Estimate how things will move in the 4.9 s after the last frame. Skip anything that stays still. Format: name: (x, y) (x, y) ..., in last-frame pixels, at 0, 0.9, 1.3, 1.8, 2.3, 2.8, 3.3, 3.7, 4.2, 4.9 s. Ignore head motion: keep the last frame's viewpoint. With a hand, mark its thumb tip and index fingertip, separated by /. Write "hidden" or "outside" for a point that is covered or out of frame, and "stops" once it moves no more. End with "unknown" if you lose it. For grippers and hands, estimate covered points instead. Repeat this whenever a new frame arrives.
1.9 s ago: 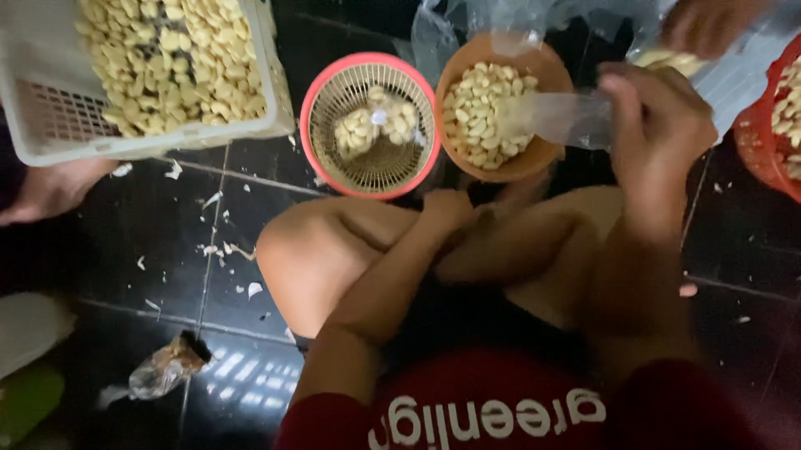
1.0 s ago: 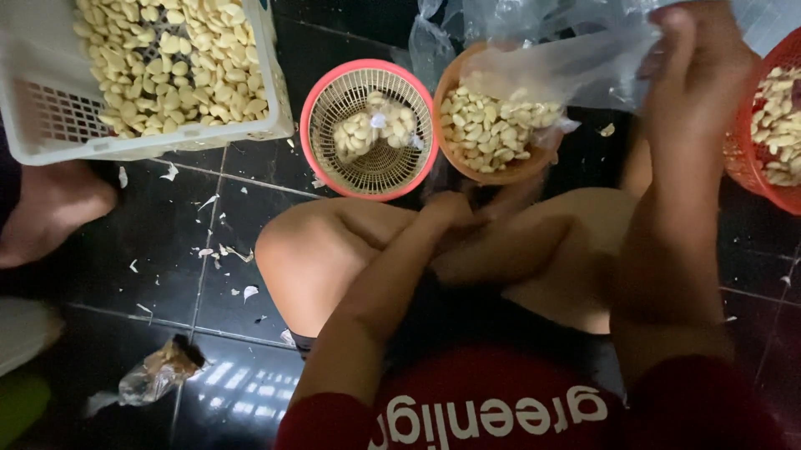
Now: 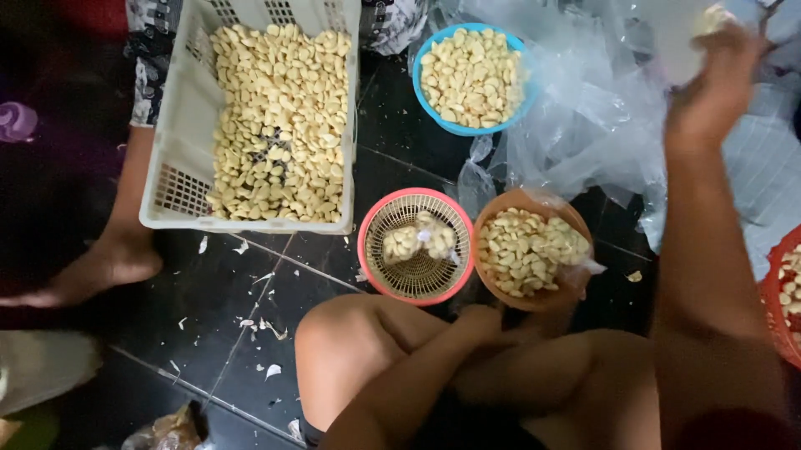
clear plastic bag of garlic: (563, 245) (563, 245) (565, 248) (509, 276) (533, 291) (556, 285) (521, 302) (525, 298) (532, 291) (584, 264)
left hand: (524, 343)/(499, 312) (522, 339)/(495, 319) (524, 313)/(508, 299) (492, 258)/(507, 262) (517, 274)/(516, 267) (553, 314)/(538, 274) (512, 277)/(521, 286) (497, 267)/(522, 272) (505, 257)/(506, 258) (514, 277)/(519, 271)
right hand: (724, 56)/(716, 42) (573, 244)/(550, 214) (555, 264)/(570, 227) (529, 281)/(531, 231) (664, 239)/(626, 244) (617, 309)/(567, 294) (524, 316)/(540, 250) (539, 326)/(593, 278) (540, 313)/(564, 291) (602, 280)/(630, 249)

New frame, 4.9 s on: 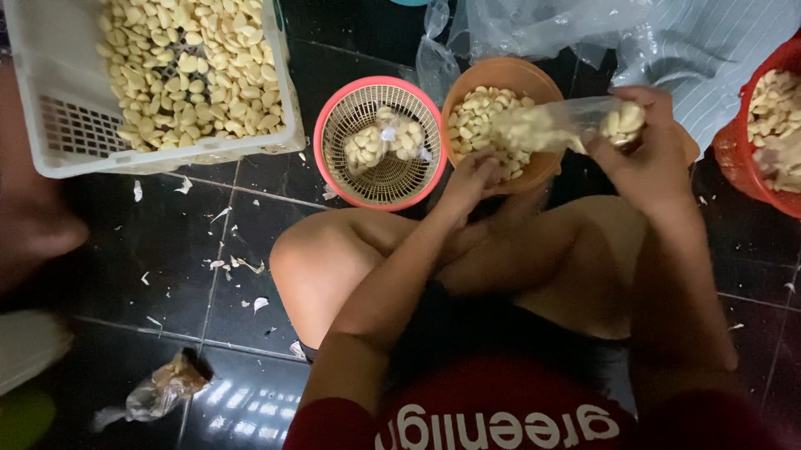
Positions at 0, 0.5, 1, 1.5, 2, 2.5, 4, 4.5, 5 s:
clear plastic bag of garlic: (569, 125) (576, 113) (568, 102) (553, 91) (583, 88) hidden hidden hidden hidden
clear plastic bag of garlic: (365, 145) (365, 145) (365, 145) (365, 145) (365, 145) (365, 145) (365, 145) (404, 137) (472, 181)
left hand: (494, 159)/(498, 153) (496, 160)/(498, 153) (499, 160)/(500, 156) (502, 163)/(503, 157) (506, 164)/(504, 156) (505, 170)/(506, 161) (511, 185)/(502, 177) (502, 180)/(494, 175) (498, 178)/(487, 147)
right hand: (590, 139)/(620, 96) (608, 112)/(641, 65) (593, 120)/(614, 49) (605, 60)/(595, 53) (655, 8)/(655, 0) outside (402, 114)/(387, 87) (420, 130)/(411, 119) (485, 150)/(484, 107)

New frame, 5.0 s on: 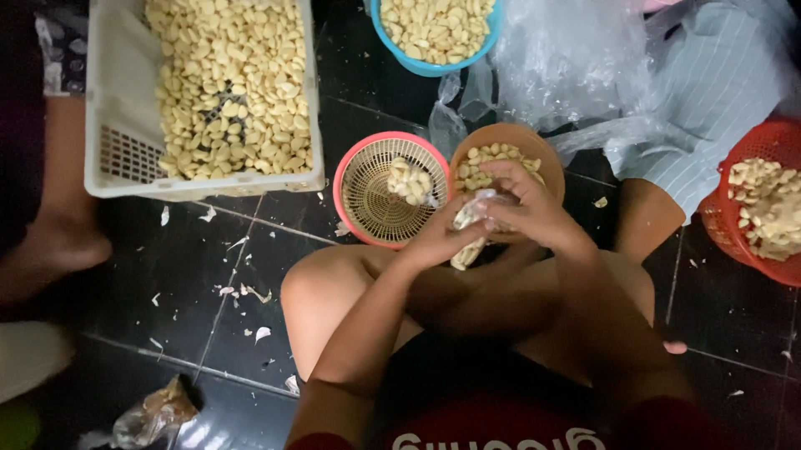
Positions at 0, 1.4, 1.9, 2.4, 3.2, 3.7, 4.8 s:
clear plastic bag of garlic: (473, 228) (529, 183) (532, 168) (536, 173) (560, 175) (589, 156) (448, 165)
left hand: (496, 224)/(487, 198) (481, 197)/(492, 205) (486, 205)/(488, 198) (484, 205)/(482, 201) (489, 209)/(485, 203) (490, 213)/(486, 206) (485, 202)/(477, 199)
right hand: (485, 201)/(485, 164) (540, 192)/(549, 169) (567, 158)/(557, 146) (587, 155)/(573, 140) (630, 146)/(624, 131) (656, 118)/(649, 117) (480, 240)/(491, 208)

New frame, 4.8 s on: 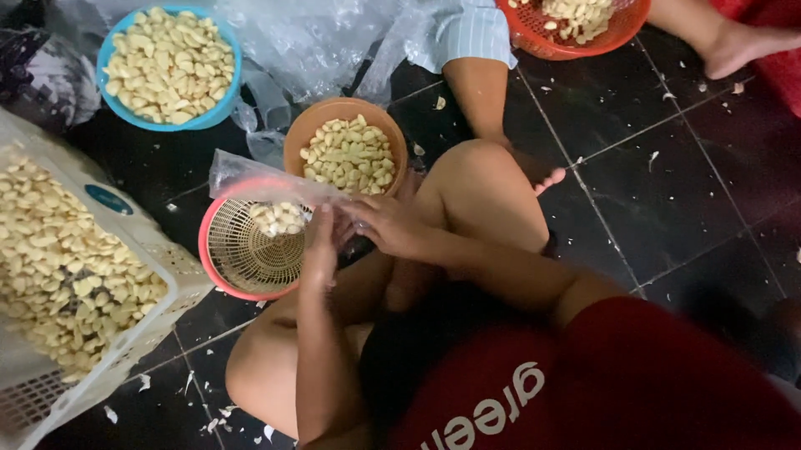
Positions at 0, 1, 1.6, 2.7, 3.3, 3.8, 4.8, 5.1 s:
clear plastic bag of garlic: (279, 217) (279, 217) (285, 237) (332, 229) (348, 212) (362, 210) (383, 218) (363, 207)
left hand: (322, 199)/(328, 194) (154, 263)/(150, 252) (201, 238)/(188, 222) (306, 200)/(332, 187) (326, 182)/(341, 183) (336, 174)/(367, 182) (361, 204)/(388, 203) (338, 196)/(371, 188)
right hand: (351, 227)/(334, 198) (233, 167)/(222, 153) (273, 238)/(272, 217) (325, 207)/(314, 197) (324, 129)/(329, 139) (344, 102)/(348, 112) (373, 43)/(370, 62) (361, 50)/(346, 65)

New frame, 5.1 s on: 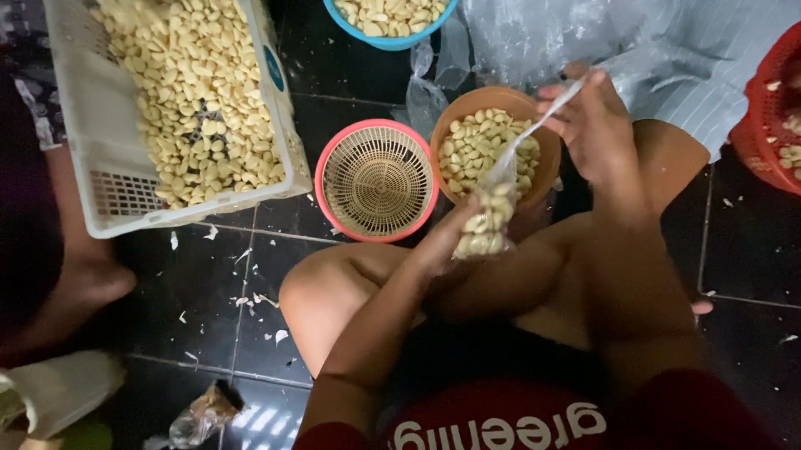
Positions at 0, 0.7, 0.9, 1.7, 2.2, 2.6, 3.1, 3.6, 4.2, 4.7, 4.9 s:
clear plastic bag of garlic: (488, 215) (492, 180) (510, 157) (533, 108) (525, 109) (521, 108) (516, 124) (524, 115) (566, 69) hidden hidden
left hand: (475, 192)/(500, 199) (447, 177)/(503, 180) (467, 182)/(495, 181) (487, 229)/(479, 185) (485, 227)/(477, 183) (487, 227)/(477, 184) (487, 228)/(479, 188) (486, 228)/(479, 186) (487, 228)/(476, 188) (486, 227)/(475, 192) (481, 227)/(472, 194)
right hand: (600, 70)/(568, 74) (501, 197)/(493, 171) (516, 162)/(522, 133) (558, 75)/(561, 58) (563, 69)/(564, 61) (569, 65)/(574, 44) (547, 92)/(551, 87) (572, 88)/(588, 81) outside unknown

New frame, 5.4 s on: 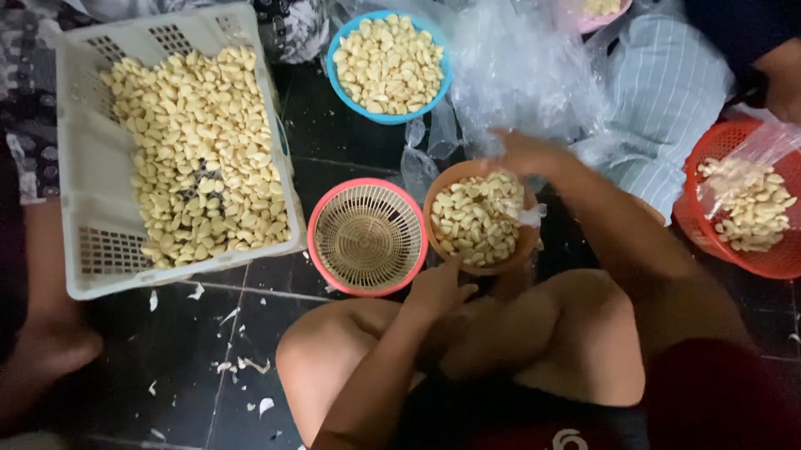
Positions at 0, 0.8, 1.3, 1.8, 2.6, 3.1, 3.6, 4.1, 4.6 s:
clear plastic bag of garlic: (504, 196) (507, 199) (497, 185) (519, 176) (477, 233) (487, 229) (520, 198) (545, 161) (483, 137)
left hand: (474, 287)/(461, 256) (472, 290)/(460, 265) (489, 238)/(476, 218) (473, 241)/(474, 232) (474, 239)/(467, 221) (489, 252)/(464, 212) (476, 249)/(446, 210) (480, 250)/(447, 212) (498, 276)/(485, 229)
right hand: (482, 160)/(494, 130) (491, 186)/(508, 169) (495, 164)/(495, 156) (538, 152)/(543, 140) (477, 228)/(479, 222) (485, 216)/(497, 209) (547, 159)/(556, 165) (591, 111)/(608, 132) (559, 88)/(545, 100)

